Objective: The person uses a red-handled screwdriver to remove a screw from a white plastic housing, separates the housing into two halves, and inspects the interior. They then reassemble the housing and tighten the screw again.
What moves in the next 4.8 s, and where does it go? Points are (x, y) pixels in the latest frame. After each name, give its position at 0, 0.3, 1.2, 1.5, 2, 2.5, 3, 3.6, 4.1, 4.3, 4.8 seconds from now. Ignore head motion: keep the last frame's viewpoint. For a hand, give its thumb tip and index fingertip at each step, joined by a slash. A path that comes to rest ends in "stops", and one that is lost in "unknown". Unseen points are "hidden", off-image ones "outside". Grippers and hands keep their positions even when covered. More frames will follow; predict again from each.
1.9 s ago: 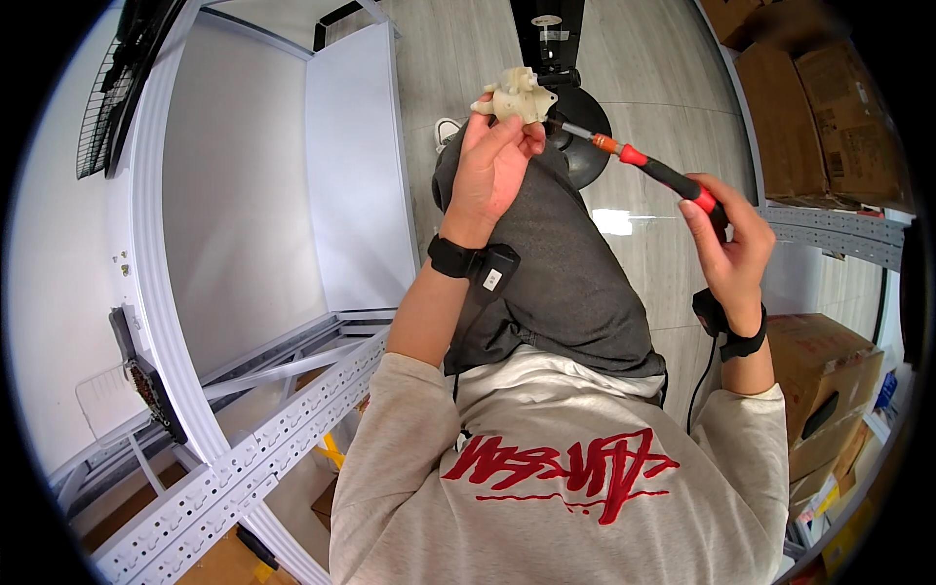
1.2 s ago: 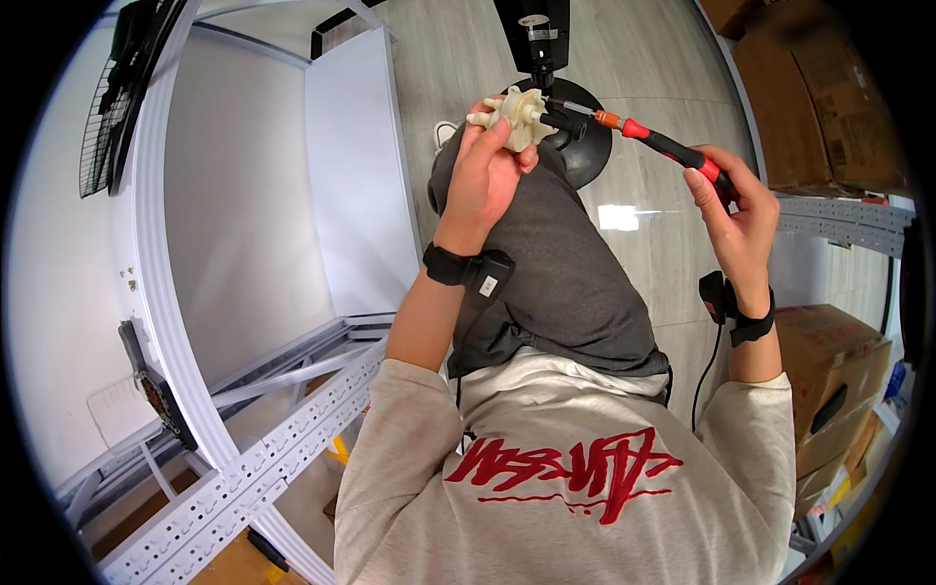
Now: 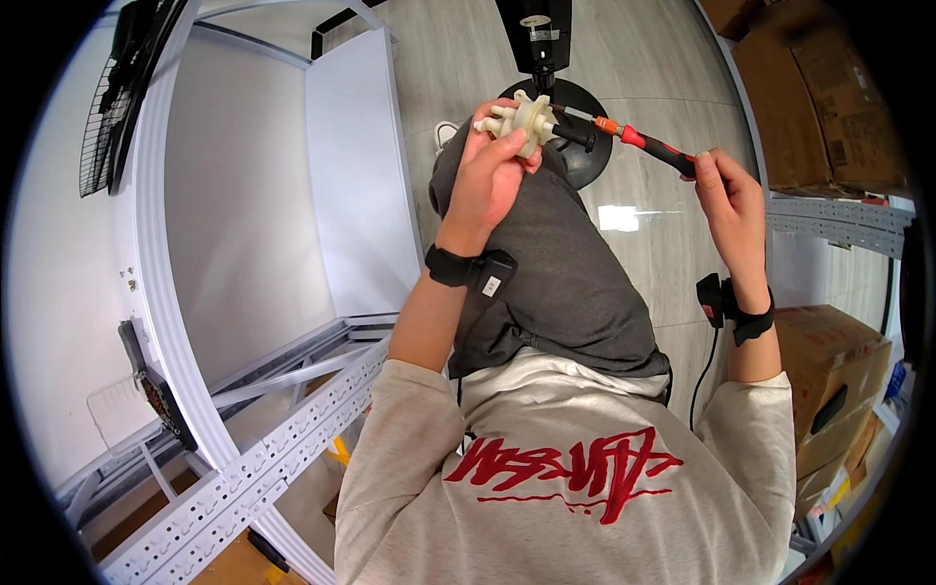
red and black screwdriver: (648, 143) (648, 141) (650, 141) (652, 144) (647, 141) (647, 141) (646, 154) (648, 153) (649, 152) (645, 154) (634, 162)
left hand: (512, 132)/(512, 104) (519, 135)/(514, 104) (519, 138)/(515, 105) (521, 139)/(516, 105) (521, 141)/(514, 107) (521, 147)/(512, 109) (522, 154)/(512, 115) (521, 159)/(510, 118) (520, 159)/(508, 117) (515, 157)/(507, 117) (496, 121)/(500, 101)
right hand: (688, 165)/(690, 174) (690, 158)/(682, 167) (691, 153)/(682, 151) (693, 151)/(681, 158) (692, 145)/(678, 158) (691, 157)/(682, 160) (684, 177)/(682, 178) (685, 166)/(684, 172) (683, 172)/(683, 171) (681, 178)/(678, 175) (674, 190)/(678, 170)

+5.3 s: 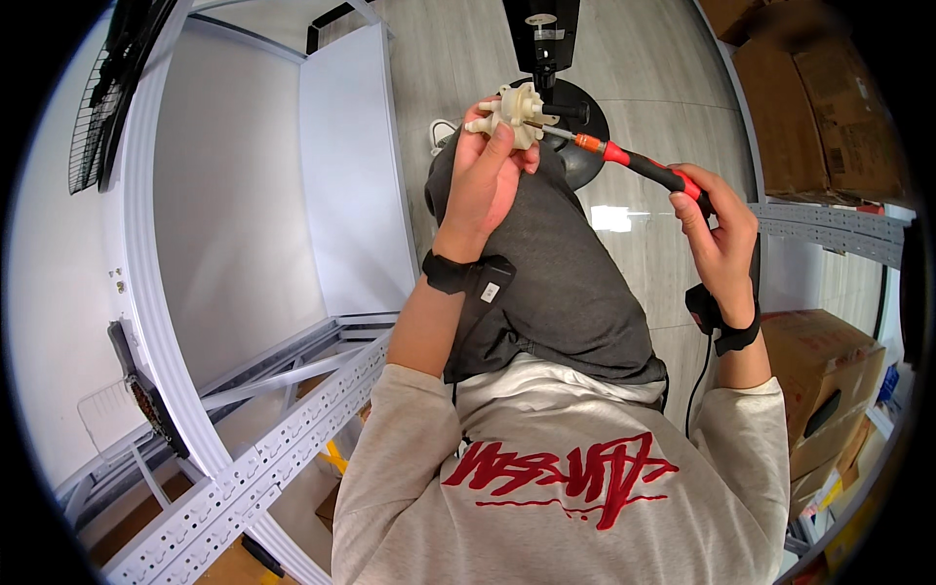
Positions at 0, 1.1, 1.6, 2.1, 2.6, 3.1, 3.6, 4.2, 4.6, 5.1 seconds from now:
white plastic gearbox housing with black knob: (516, 114) (523, 116) (524, 114) (510, 107) (510, 107) (511, 108) (513, 110) (517, 111) (505, 110) (314, 179)
red and black screwdriver: (636, 162) (644, 163) (647, 161) (632, 164) (630, 164) (628, 162) (626, 164) (631, 156) (621, 152) (510, 92)
left hand: (500, 122)/(504, 99) (515, 129)/(511, 102) (509, 123)/(510, 99) (468, 105)/(505, 99) (470, 106)/(506, 100) (472, 108)/(506, 102) (479, 109)/(509, 101) (486, 113)/(505, 98) (471, 110)/(497, 102) (289, 196)/(298, 163)
right hand: (672, 192)/(677, 174) (681, 190)/(685, 174) (681, 188)/(682, 178) (668, 192)/(673, 174) (665, 188)/(671, 174) (665, 190)/(671, 169) (665, 197)/(673, 172) (665, 184)/(672, 163) (664, 175)/(668, 151) (581, 96)/(562, 76)

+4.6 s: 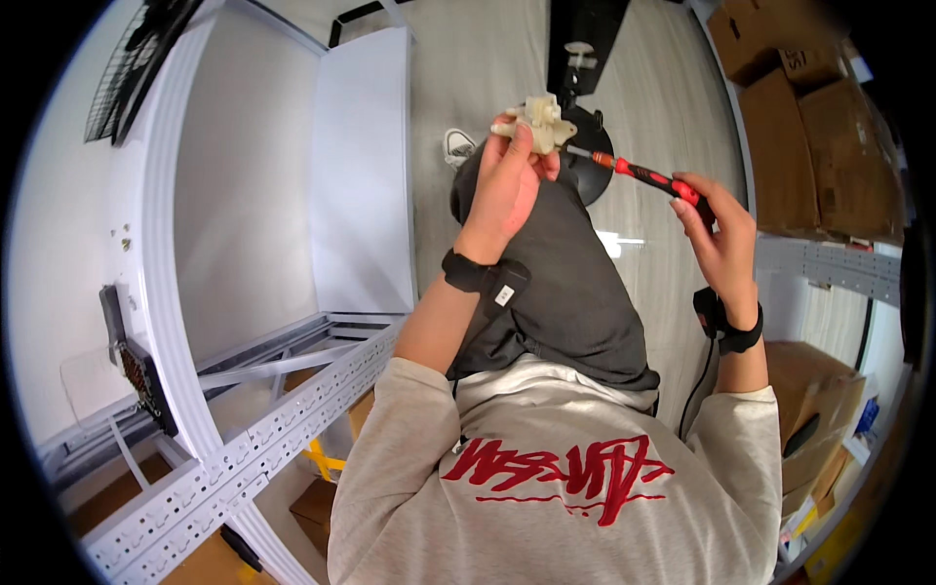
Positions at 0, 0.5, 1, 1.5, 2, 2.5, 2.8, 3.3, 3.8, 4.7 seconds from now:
white plastic gearbox housing with black knob: (541, 124) (351, 162) (287, 193) (328, 154) (505, 32) (670, 10) outside outside outside (651, 28)
red and black screwdriver: (641, 174) (559, 108) (504, 48) (586, 58) (779, 130) (797, 87) (790, 87) (784, 44) (804, 49) (705, 63)
left hand: (512, 119)/(533, 116) (324, 174)/(333, 145) (250, 218)/(289, 177) (274, 171)/(323, 131) (434, 13)/outside outside outside outside outside (685, 26)/outside
right hand: (676, 198)/(681, 177) (622, 121)/(605, 101) (572, 55)/(558, 36) (654, 84)/(645, 60) (809, 108)/(778, 95) (737, 61)/(735, 22) (733, 66)/(739, 15) (734, 19)/outside (743, 10)/outside (696, 79)/outside

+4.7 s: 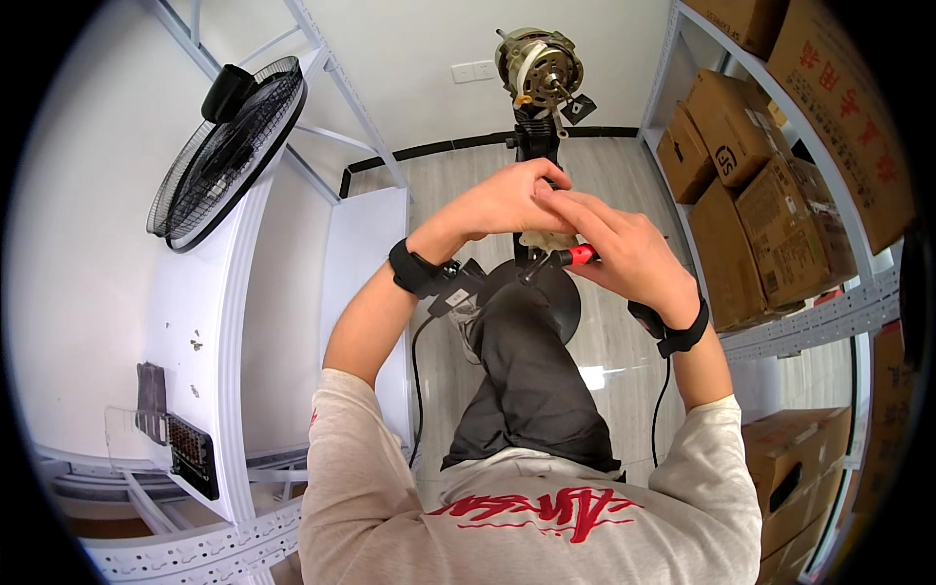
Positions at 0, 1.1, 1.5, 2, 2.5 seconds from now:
white plastic gearbox housing with black knob: (547, 237) (594, 113) (590, 109) (552, 109) (549, 99)
red and black screwdriver: (572, 256) (633, 140) (630, 139) (592, 132) (581, 107)
small black wired capacitor: (579, 108) (592, 86) (606, 12) (586, 42) (600, 68)
left hand: (568, 227)/(568, 189) (568, 66)/(570, 60) (563, 19)/(552, 20) (558, 23)/(565, 17) (549, 36)/(570, 36)
right hand: (575, 259)/(546, 195) (589, 126)/(602, 105) (578, 124)/(603, 99) (530, 127)/(581, 98) (518, 107)/(582, 87)

